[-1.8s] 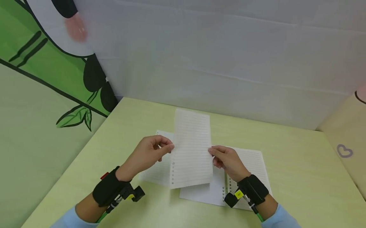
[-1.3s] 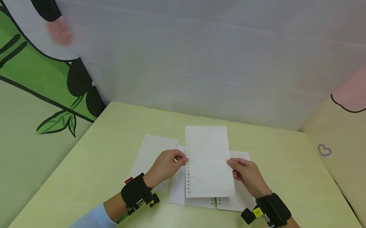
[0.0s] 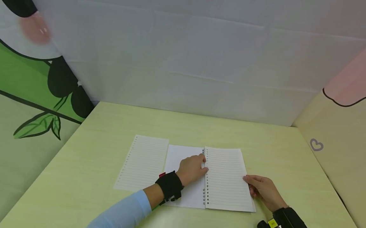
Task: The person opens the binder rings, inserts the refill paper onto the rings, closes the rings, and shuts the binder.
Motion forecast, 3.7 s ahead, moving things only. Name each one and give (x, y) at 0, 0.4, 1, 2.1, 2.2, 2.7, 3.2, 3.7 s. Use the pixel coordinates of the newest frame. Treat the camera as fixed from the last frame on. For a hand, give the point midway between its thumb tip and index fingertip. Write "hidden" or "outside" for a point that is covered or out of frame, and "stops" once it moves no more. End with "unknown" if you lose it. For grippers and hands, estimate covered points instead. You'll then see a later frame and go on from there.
left hand: (200, 166) (202, 161) (201, 161) (203, 171) (204, 182) (205, 192) (204, 193) (173, 171)
right hand: (237, 178) (238, 179) (238, 171) (205, 176) (205, 189) (206, 196) (206, 197) (190, 183)

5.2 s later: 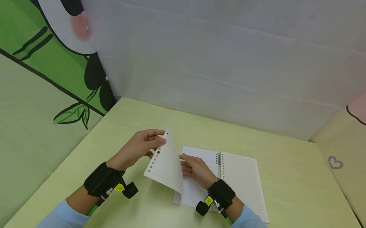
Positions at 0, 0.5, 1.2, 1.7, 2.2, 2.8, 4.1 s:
lined refill sheet: (168, 163) (205, 155) (237, 179) (240, 184) (241, 184) stops
left hand: (160, 137) (179, 151) (210, 174) (213, 175) (217, 159) (218, 160) (219, 197)
right hand: (175, 157) (219, 153) (249, 172) (249, 175) (251, 176) (254, 176) (221, 199)

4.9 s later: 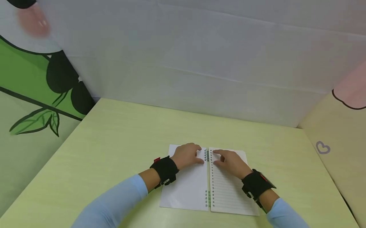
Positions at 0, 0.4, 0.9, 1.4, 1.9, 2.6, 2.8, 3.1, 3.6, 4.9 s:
ring binder notebook with translucent cover: (209, 179) (209, 179) (209, 179) (209, 179) (209, 179) (209, 179) (209, 179) (209, 179) (209, 179) (224, 186)
left hand: (197, 156) (199, 156) (200, 160) (194, 194) (191, 212) (192, 214) (193, 212) (193, 213) (185, 204) (207, 176)
right hand: (208, 158) (204, 156) (202, 160) (197, 194) (197, 213) (202, 199) (211, 177) (205, 176) (209, 168) (223, 158)

